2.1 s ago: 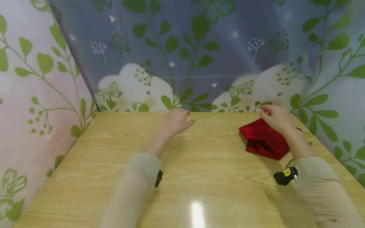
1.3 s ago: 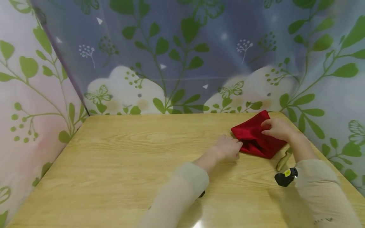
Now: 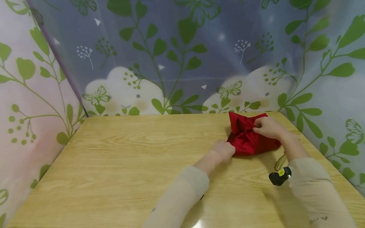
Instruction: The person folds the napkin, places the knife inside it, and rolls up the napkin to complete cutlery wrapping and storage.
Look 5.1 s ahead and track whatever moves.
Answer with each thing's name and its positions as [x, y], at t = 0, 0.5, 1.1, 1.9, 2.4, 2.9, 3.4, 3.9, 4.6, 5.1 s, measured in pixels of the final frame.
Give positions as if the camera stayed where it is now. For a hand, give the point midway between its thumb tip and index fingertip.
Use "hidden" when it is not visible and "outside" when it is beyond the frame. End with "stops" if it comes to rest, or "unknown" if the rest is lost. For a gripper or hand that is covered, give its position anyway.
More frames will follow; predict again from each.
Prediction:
red satin napkin: [251, 136] [248, 133] [239, 126] [217, 117] [200, 120] [185, 128] [188, 133] [187, 138] stops
left hand: [226, 155] [217, 150] [205, 136] [188, 125] [170, 106] [165, 105] [165, 116] [169, 108] [176, 111] [172, 123]
right hand: [251, 130] [248, 124] [241, 106] [221, 88] [219, 98] [213, 116] [211, 135] [193, 123] [177, 117] [185, 114]

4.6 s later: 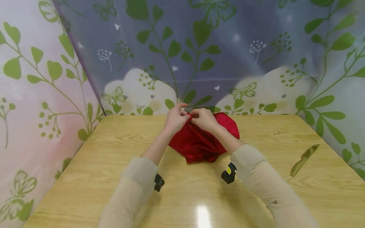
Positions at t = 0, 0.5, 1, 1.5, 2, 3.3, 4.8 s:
red satin napkin: [201, 141] [201, 138] [196, 135] [190, 132] [190, 128] [191, 131] [199, 145]
left hand: [188, 111] [185, 124] [172, 113] [162, 104] [152, 99] [125, 109] [134, 112]
right hand: [189, 117] [197, 114] [194, 116] [190, 116] [198, 112] [246, 100] [254, 110]

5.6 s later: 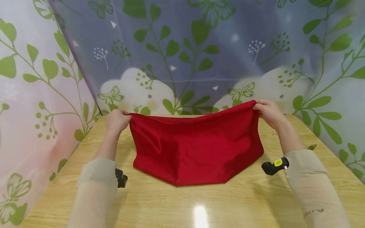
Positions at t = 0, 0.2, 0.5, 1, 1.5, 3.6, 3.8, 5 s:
red satin napkin: [197, 148] [197, 148] [198, 148] [197, 146] [197, 147] [197, 140] [197, 140] [198, 132]
left hand: [132, 116] [132, 116] [133, 117] [133, 118] [138, 116] [157, 141] [170, 152] [160, 129]
right hand: [247, 107] [247, 107] [246, 107] [250, 110] [249, 118] [235, 140] [230, 147] [232, 127]

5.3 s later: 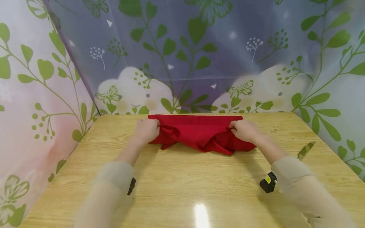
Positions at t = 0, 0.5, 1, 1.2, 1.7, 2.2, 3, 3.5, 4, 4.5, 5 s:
red satin napkin: [197, 132] [197, 132] [197, 132] [197, 132] [196, 128] [198, 128] [198, 136] [199, 147] [201, 154] [201, 158] [201, 158]
left hand: [159, 128] [166, 132] [171, 146] [170, 147] [164, 139] [152, 131] [139, 143] [137, 161] [137, 174] [141, 176] [168, 167]
right hand: [228, 129] [227, 132] [222, 146] [224, 145] [229, 133] [235, 126] [238, 144] [241, 167] [242, 185] [236, 182] [231, 164]

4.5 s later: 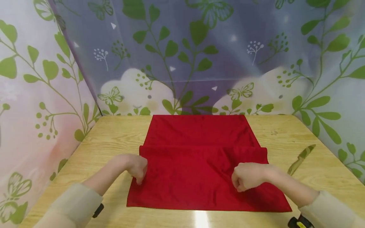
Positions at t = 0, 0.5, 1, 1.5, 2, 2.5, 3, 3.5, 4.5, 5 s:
left hand: [142, 176] [169, 168] [168, 172] [167, 165] [165, 163] stops
right hand: [236, 183] [232, 165] [234, 171] [230, 169] [228, 169] [227, 170] [226, 168] [227, 166] [262, 198] unknown

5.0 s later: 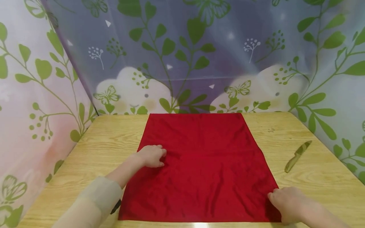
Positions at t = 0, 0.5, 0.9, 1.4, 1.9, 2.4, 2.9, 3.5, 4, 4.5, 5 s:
red satin napkin: [199, 161] [198, 161] [198, 161] [196, 161] [194, 161] [190, 166] [189, 166] [184, 161] [180, 158] [172, 150] [167, 142]
left hand: [164, 160] [163, 160] [162, 160] [163, 160] [171, 153] [203, 147] [212, 143] [193, 127] [178, 115] [164, 104] [151, 104]

